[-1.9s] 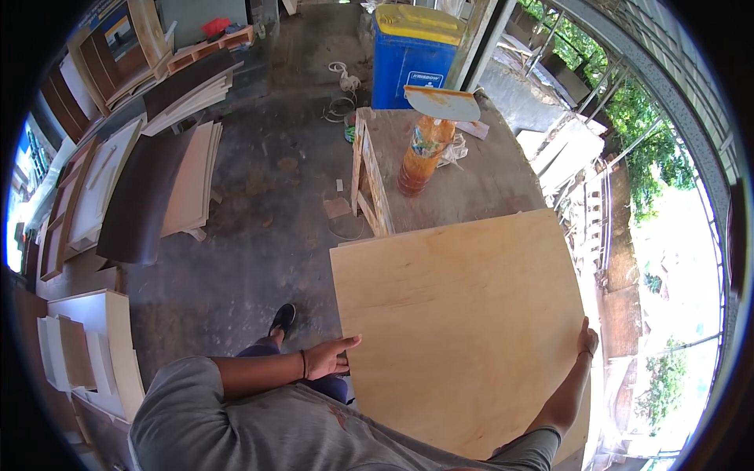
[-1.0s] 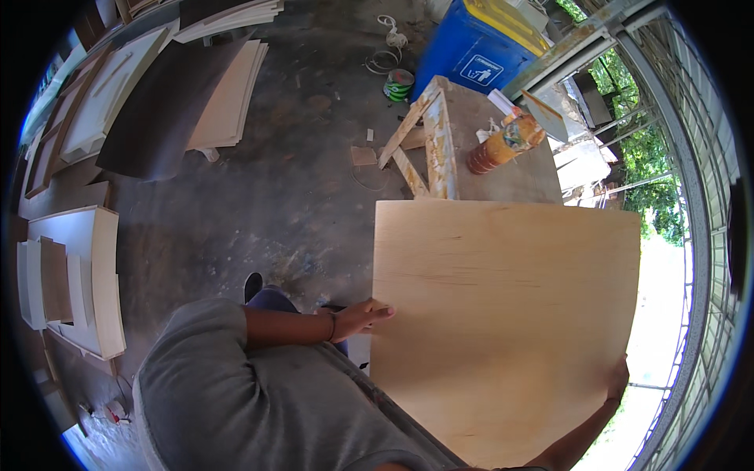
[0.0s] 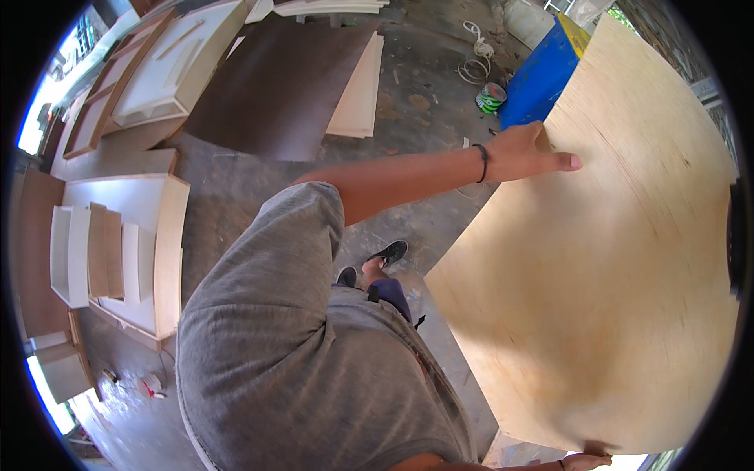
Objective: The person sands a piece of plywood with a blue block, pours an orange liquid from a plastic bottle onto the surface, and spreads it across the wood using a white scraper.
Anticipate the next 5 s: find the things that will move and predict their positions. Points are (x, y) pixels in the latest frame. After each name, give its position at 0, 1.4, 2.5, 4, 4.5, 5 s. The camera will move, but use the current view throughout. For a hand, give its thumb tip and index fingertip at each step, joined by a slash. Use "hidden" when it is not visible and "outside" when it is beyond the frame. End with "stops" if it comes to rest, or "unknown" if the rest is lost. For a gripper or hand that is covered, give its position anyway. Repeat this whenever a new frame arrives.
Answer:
yellowish plywood panel: (613, 259) (549, 135) (511, 124) (501, 147) stops
left hand: (573, 166)/(538, 153) (510, 33)/(512, 53) (512, 65)/(506, 75) (504, 77)/(497, 83) (450, 127)/(448, 130) (555, 237)/(551, 234)
right hand: (621, 451)/(622, 439) (558, 327)/(554, 307) (511, 214)/(501, 215) (456, 203)/(443, 212) (366, 134)/(362, 135) (377, 211)/(375, 213)

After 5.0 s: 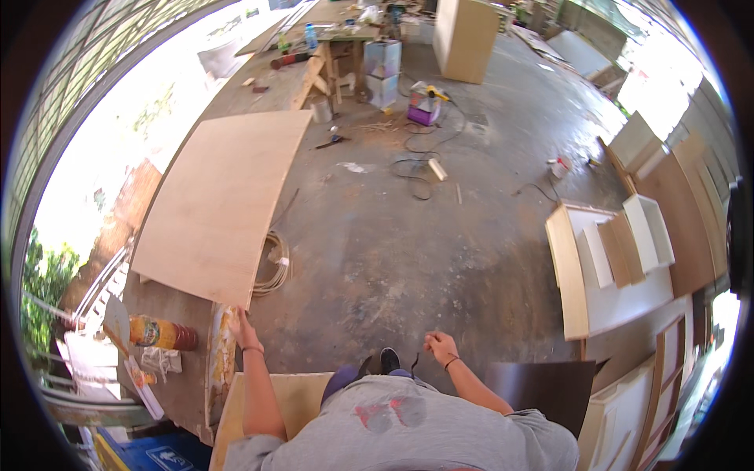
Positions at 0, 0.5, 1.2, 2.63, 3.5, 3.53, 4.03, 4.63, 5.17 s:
pale pinkish plywood sheet: (218, 200) (223, 199) (224, 182) (237, 208) stops
blue sanding block: hidden hidden hidden (244, 154) (215, 132) (218, 133) (210, 131) (209, 131) (206, 182)
left hand: (239, 305)/(232, 313) (241, 308)/(239, 318) (247, 303)/(246, 319) (283, 202)/(275, 223) (228, 210)/(213, 226) stops
right hand: (429, 337)/(427, 337) (326, 203)/(329, 208) (289, 157)/(293, 158) (252, 155)/(244, 158) (219, 140)/(212, 138) (221, 140)/(213, 138) (217, 137)/(210, 137) (214, 138)/(208, 137) (215, 179)/(206, 182)

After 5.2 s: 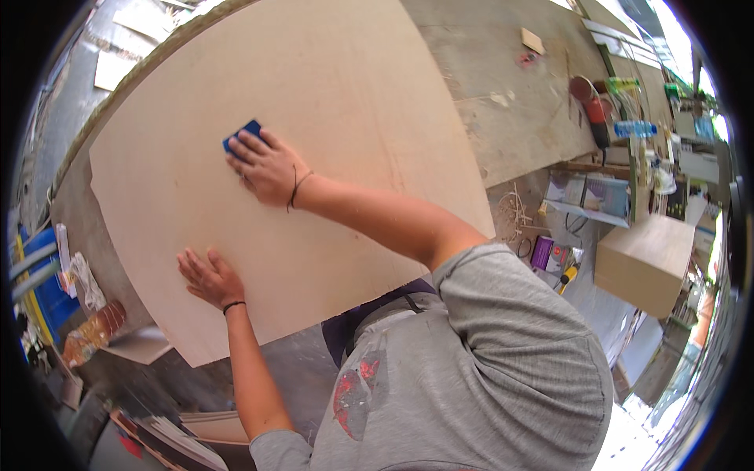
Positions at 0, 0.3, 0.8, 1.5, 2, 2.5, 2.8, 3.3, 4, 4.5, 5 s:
blue sanding block: (244, 139) (288, 147) (378, 170) (481, 205) (470, 220) (387, 262) (293, 304) (342, 298) (222, 334) (222, 338) (312, 275)
left hand: (212, 247)/(187, 248) (211, 236)/(186, 237) (237, 267)/(211, 251) (191, 336)/(186, 332) (185, 328)/(193, 315) (192, 348)/(202, 332) (196, 359)/(207, 335) (253, 413)/(260, 397) (290, 403)/(298, 390) (235, 386)/(237, 373) (250, 335)/(222, 319)
right hand: (258, 155)/(247, 133) (490, 109)/(490, 98) (519, 209)/(520, 202) (466, 224)/(478, 207) (440, 244)/(452, 226) (395, 279)/(374, 270) (319, 306)/(291, 312) (358, 298)/(327, 302) (242, 332)/(219, 340) (248, 340)/(222, 341) (348, 298)/(333, 279)

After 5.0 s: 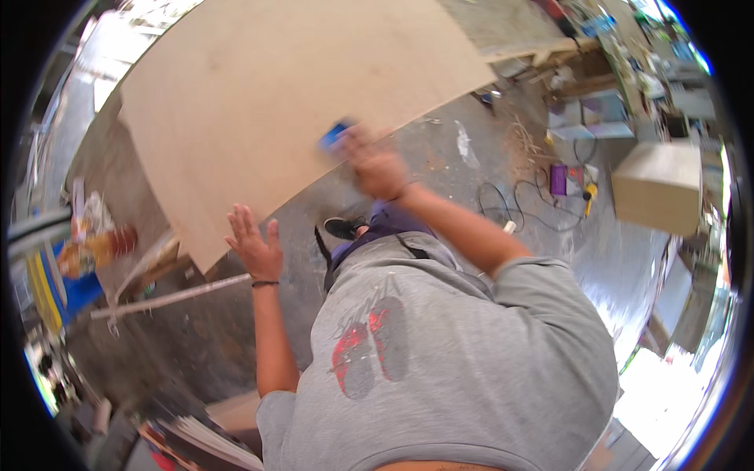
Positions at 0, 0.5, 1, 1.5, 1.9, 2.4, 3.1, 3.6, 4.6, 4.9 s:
blue sanding block: (338, 137) (469, 74) (231, 214) (170, 196) (183, 222) (205, 254) (189, 228) (142, 136) (175, 71) (187, 52)
left hand: (273, 223)/(243, 209) (271, 274)/(247, 276) (262, 278)/(263, 281) (230, 254)/(231, 271) (219, 284)/(226, 273) (222, 287)/(226, 257) (203, 266)/(202, 279) (201, 217)/(190, 235) (194, 223)/(187, 240) (193, 234)/(187, 249)
right hand: (376, 160)/(359, 136) (464, 101)/(461, 81) (256, 227)/(234, 228) (178, 193)/(173, 199) (191, 219)/(194, 220) (211, 244)/(211, 251) (199, 221)/(190, 231) (150, 129)/(143, 137) outside (193, 67)/(180, 59)

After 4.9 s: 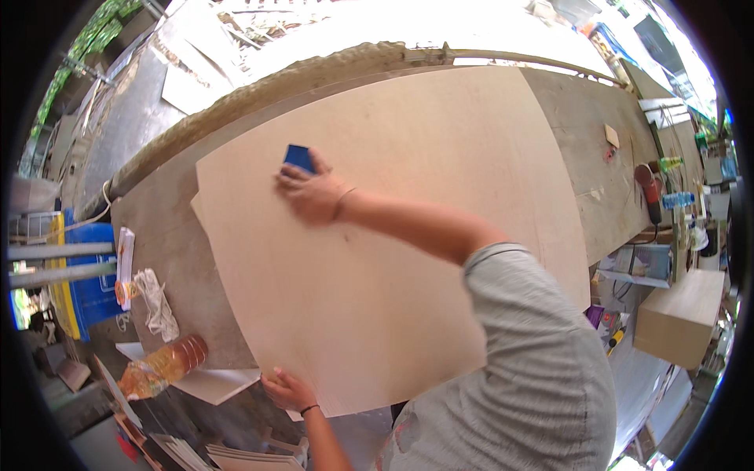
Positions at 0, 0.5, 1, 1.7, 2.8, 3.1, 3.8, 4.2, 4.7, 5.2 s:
blue sanding block: (298, 161) (315, 123) (317, 171) (324, 250) (515, 233) (528, 219) (552, 190) (300, 126) (361, 423) (258, 327)
left hand: (276, 369)/(263, 374) (268, 371)/(255, 376) (267, 371)/(255, 376) (262, 368)/(251, 371) (261, 352)/(245, 357) (266, 350)/(247, 352) (317, 412)/(309, 407) (397, 441)/(407, 434) (427, 423)/(432, 418) (431, 421)/(440, 416)
right hand: (304, 190)/(286, 167) (336, 138)/(316, 127) (425, 103)/(419, 81) (349, 248)/(328, 243) (520, 266)/(520, 246) (590, 301)/(596, 292) (533, 198)/(540, 178) (300, 149)/(289, 129) (371, 411)/(361, 417) (283, 340)/(263, 339)

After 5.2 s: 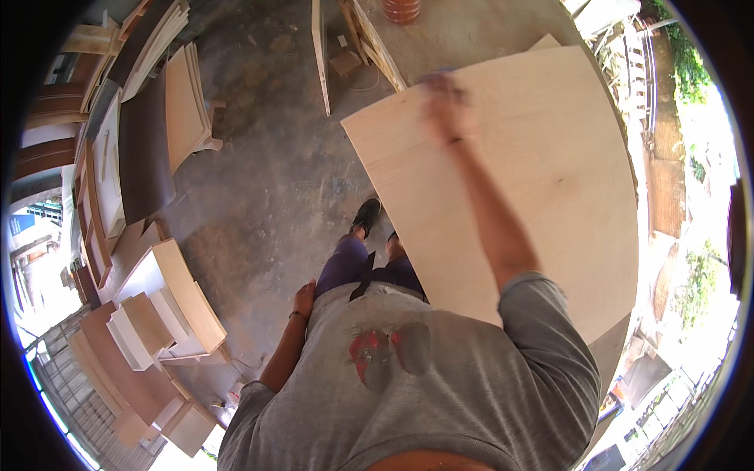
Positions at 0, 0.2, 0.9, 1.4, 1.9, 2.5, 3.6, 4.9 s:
blue sanding block: (439, 82) (425, 108) (345, 257) (363, 270) (329, 287) (446, 260) (603, 239) (379, 91)
left hand: (313, 279)/(315, 286) (316, 273)/(316, 281) (320, 262)/(320, 263) (326, 271)/(325, 274) (305, 283)/(307, 282) (295, 287)/(296, 280) (307, 319)/(308, 315) (344, 367)/(345, 366)
right hand: (427, 108)/(424, 86) (317, 232)/(303, 225) (384, 228)/(371, 211) (421, 258)/(403, 246) (359, 288)/(353, 265) (440, 294)/(442, 273) (586, 226)/(603, 222) (385, 108)/(385, 101)

